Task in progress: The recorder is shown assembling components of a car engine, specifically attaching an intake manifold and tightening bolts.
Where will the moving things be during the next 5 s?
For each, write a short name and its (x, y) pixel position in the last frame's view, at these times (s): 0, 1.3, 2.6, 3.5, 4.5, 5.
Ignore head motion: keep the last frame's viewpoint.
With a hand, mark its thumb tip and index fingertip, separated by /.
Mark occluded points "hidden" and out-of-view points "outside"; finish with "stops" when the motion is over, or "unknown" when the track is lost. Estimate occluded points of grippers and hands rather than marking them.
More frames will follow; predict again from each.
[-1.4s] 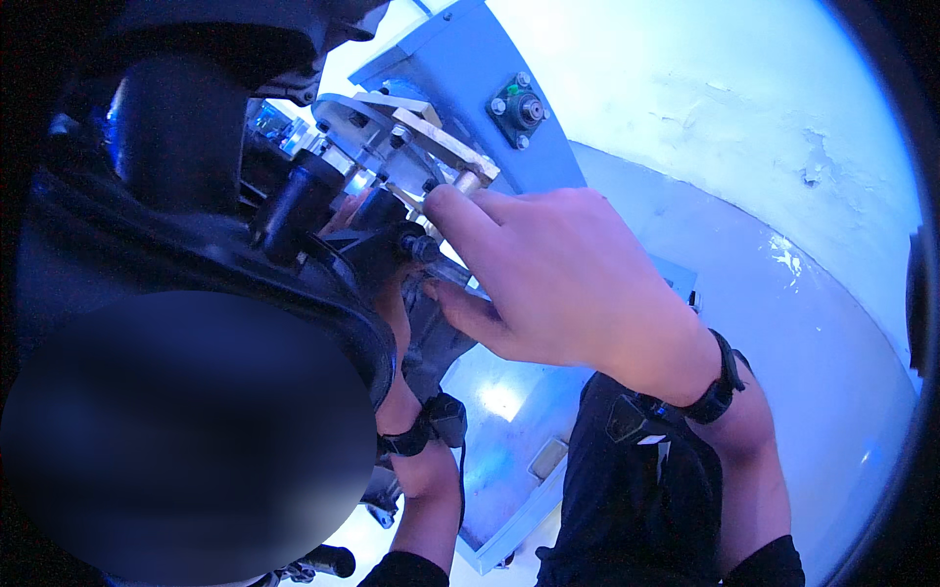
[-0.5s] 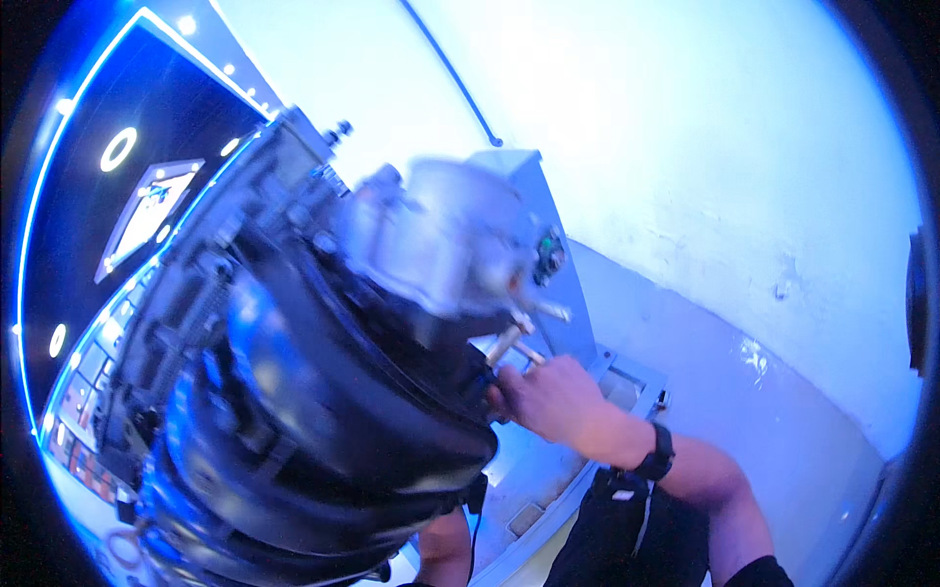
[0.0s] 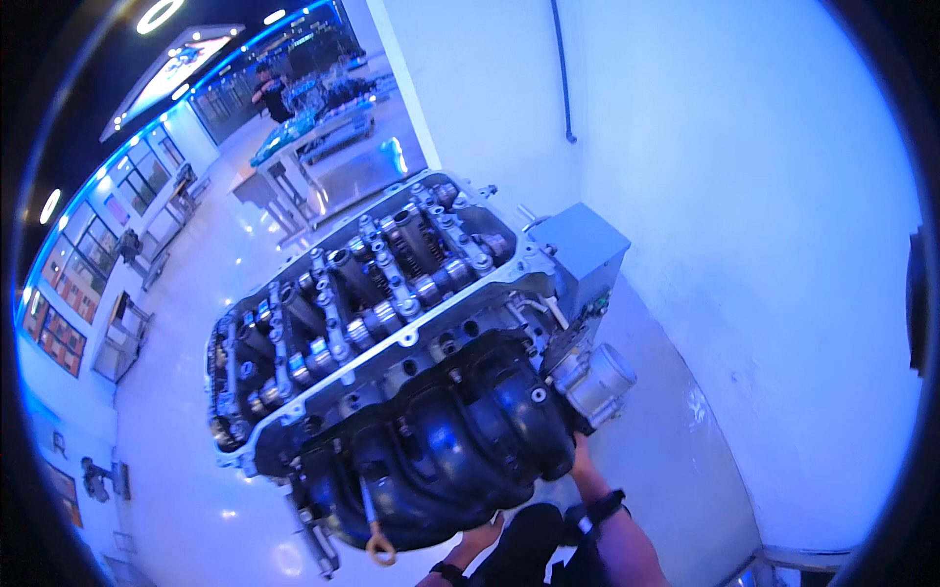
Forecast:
left hand: (491, 526)/(493, 511) (615, 536)/(619, 526) unknown

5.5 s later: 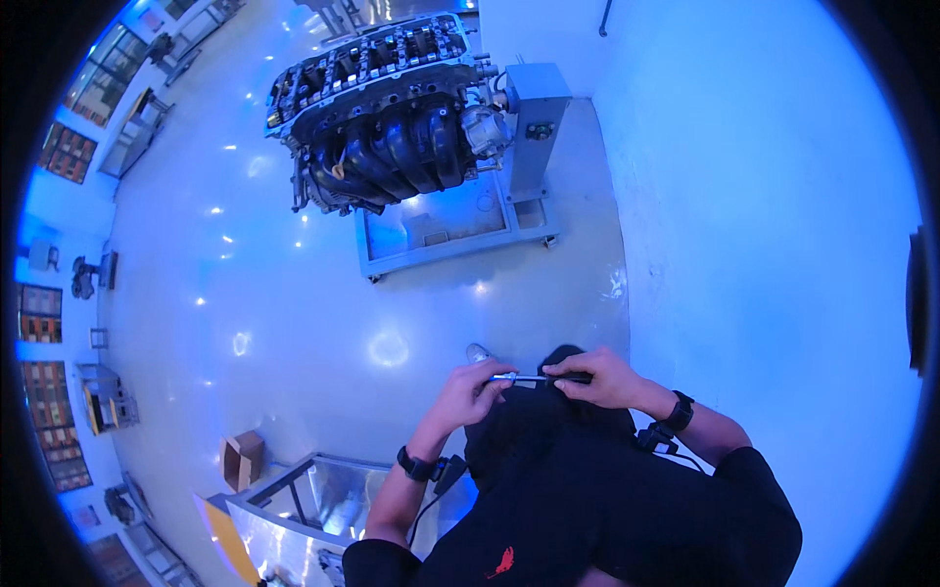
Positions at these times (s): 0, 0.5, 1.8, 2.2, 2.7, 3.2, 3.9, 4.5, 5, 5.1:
black-handled socket driver: (552, 379) (539, 281) (473, 210) (470, 232) (496, 238) (489, 238) (506, 233) (502, 242) (498, 239) (498, 232)
chrome deep socket: (502, 377) (498, 258) (469, 174) hidden hidden hidden hidden hidden hidden hidden
left hand: (507, 375)/(515, 365) (506, 257)/(508, 260) (465, 182)/(475, 190) (474, 211)/(475, 216) (496, 217)/(503, 228) (497, 222)/(495, 222) (500, 216)/(502, 219) (510, 225)/(507, 230) (502, 225)/(496, 227) (503, 216)/(505, 220)
right hand: (563, 384)/(550, 367) (548, 289)/(543, 284) (484, 224)/(475, 229) (489, 239)/(473, 241) (512, 234)/(488, 244) (497, 231)/(486, 239) (518, 238)/(504, 243) (516, 229)/(502, 234) (516, 227)/(500, 231) (511, 233)/(499, 237)

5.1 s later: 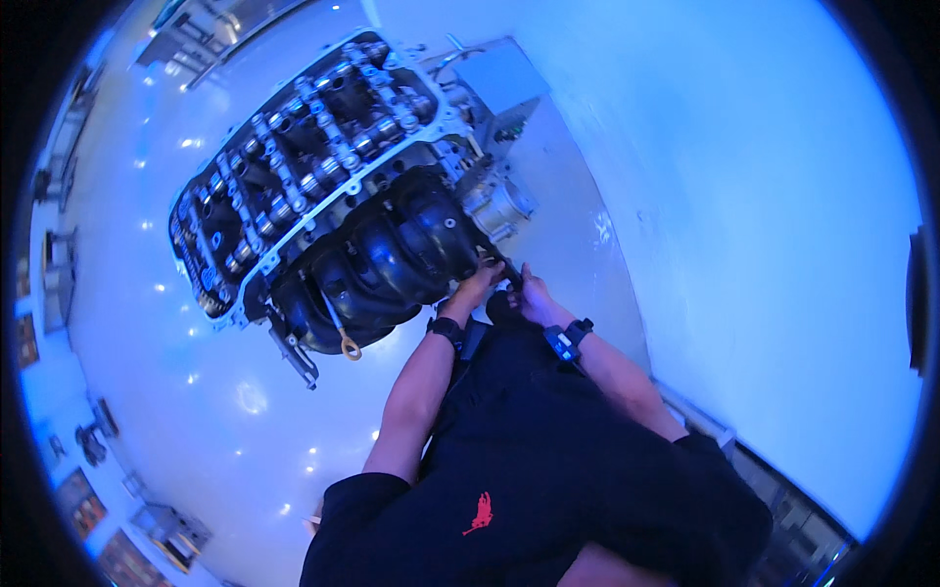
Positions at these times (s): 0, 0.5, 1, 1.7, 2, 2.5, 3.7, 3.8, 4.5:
black-handled socket driver: (510, 270) (502, 273) (499, 269) (496, 271) (477, 259) (476, 254) (462, 252) (472, 256) (472, 247)
left hand: (511, 256)/(510, 251) (499, 255)/(497, 251) (502, 251)/(498, 249) (494, 258)/(488, 254) (482, 253)/(477, 250) (472, 241)/(476, 247) (466, 244)/(464, 248) (474, 239)/(476, 245) (475, 248)/(474, 245)
right hand: (523, 266)/(511, 272) (516, 265)/(509, 268) (521, 261)/(513, 266) (512, 263)/(498, 277) (506, 263)/(493, 272) (498, 259)/(487, 266) (490, 255)/(481, 265) (490, 260)/(484, 265) (491, 254)/(476, 269)

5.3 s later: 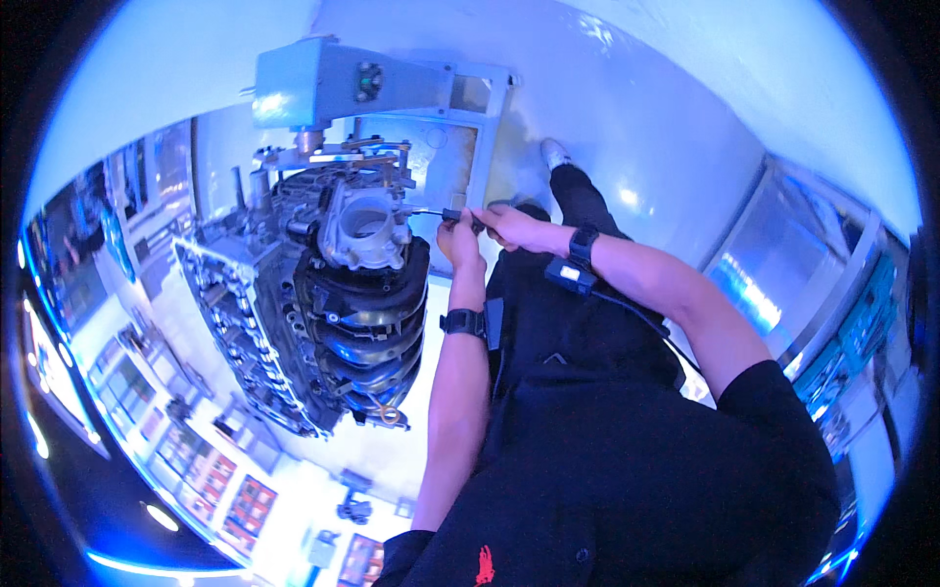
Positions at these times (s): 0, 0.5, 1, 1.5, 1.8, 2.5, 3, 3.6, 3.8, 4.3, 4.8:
black-handled socket driver: (452, 216) (487, 264) (408, 273) (398, 278) (389, 281) (384, 292) (388, 285) (384, 289) (379, 279) (390, 274) (386, 276)
chrome deep socket: (404, 213) (406, 248) (339, 269) (335, 264) (328, 271) stops
left hand: (464, 204)/(464, 206) (505, 268)/(500, 257) (392, 273)/(398, 245) (402, 290)/(405, 250) (392, 283)/(399, 252) (383, 291)/(395, 252) (384, 286)/(395, 253) (389, 294)/(396, 254) (382, 296)/(391, 252) (383, 285)/(390, 249) (389, 290)/(392, 254)
right hand: (475, 206)/(483, 227) (532, 294)/(540, 271) (432, 297)/(430, 265) (419, 297)/(435, 291) (417, 308)/(408, 280) (422, 319)/(417, 295) (424, 312)/(432, 289) (422, 318)/(404, 295) (424, 306)/(411, 277) (430, 305)/(469, 296) (415, 284)/(438, 286)

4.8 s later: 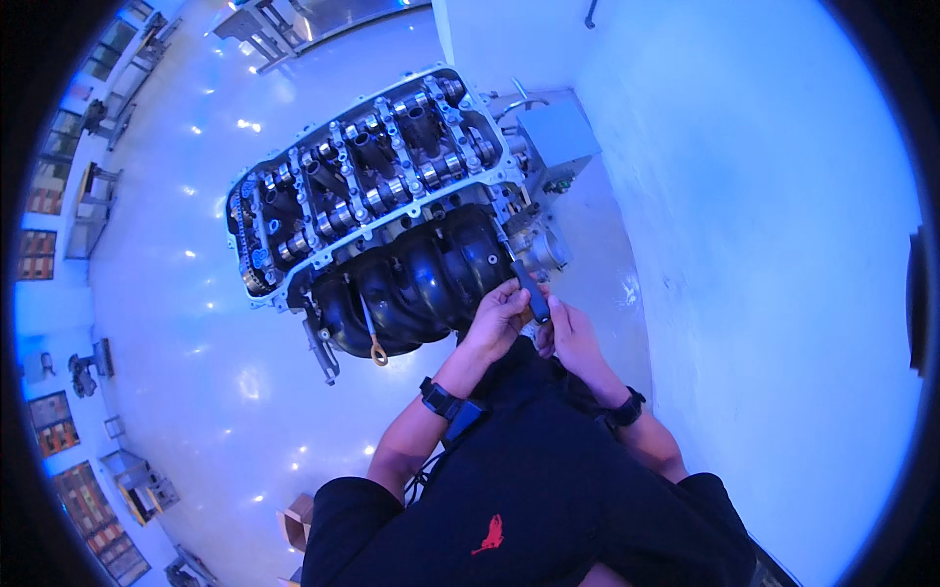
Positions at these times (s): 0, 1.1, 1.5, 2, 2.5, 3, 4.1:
black-handled socket driver: (527, 282) (546, 276) (557, 276) (543, 281) (550, 288) (530, 288) (539, 279)
left hand: (528, 290)/(538, 278) (540, 265)/(549, 262) (546, 253)/(555, 257) (524, 257)/(547, 259) (541, 281)/(554, 277) (525, 278)/(546, 276) (538, 272)/(551, 268)
right hand: (548, 305)/(540, 319) (543, 300)/(553, 308) (551, 277)/(560, 280) (541, 300)/(548, 280) (576, 287)/(556, 307) (546, 301)/(535, 319) (551, 295)/(548, 327)

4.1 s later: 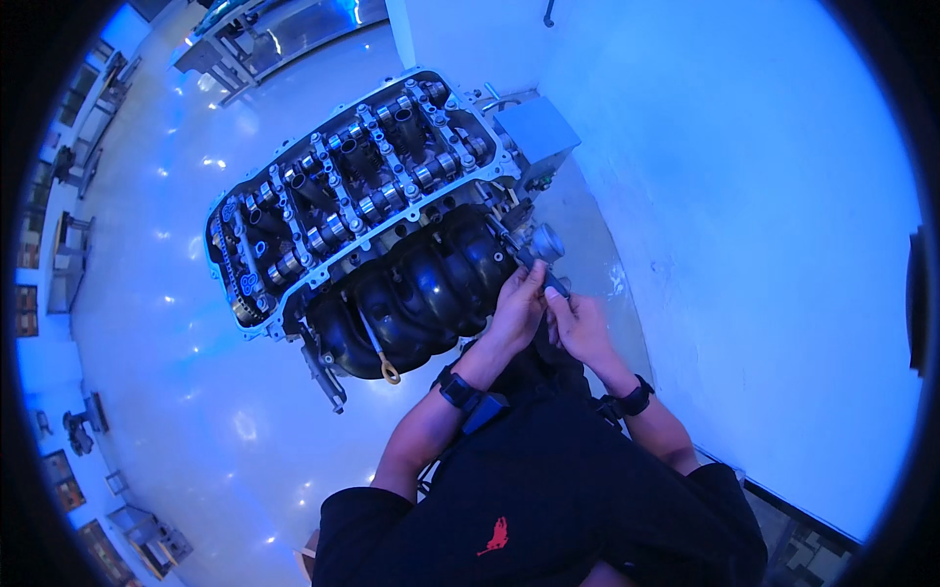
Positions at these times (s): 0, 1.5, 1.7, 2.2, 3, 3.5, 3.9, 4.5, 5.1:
black-handled socket driver: (540, 271) (540, 268) (540, 268) (534, 262) (553, 283) (456, 326) (446, 332) stops
chrome deep socket: (499, 229) (499, 225) (497, 224) (494, 223) (506, 229) (406, 290) (404, 291) (410, 286) (406, 283)
left hand: (540, 265)/(551, 260) (536, 255)/(548, 251) (540, 266)/(551, 255) (539, 269)/(547, 260) (560, 299)/(562, 280) (458, 331)/(468, 316) (449, 345)/(470, 329) (458, 346)/(469, 344) (451, 331)/(468, 327)
right hand: (556, 286)/(556, 319) (554, 281)/(561, 296) (568, 272)/(560, 298) (552, 285)/(560, 296) (566, 317)/(577, 322) (474, 361)/(496, 358) (466, 347)/(474, 381) (477, 356)/(472, 394) (461, 366)/(476, 352)

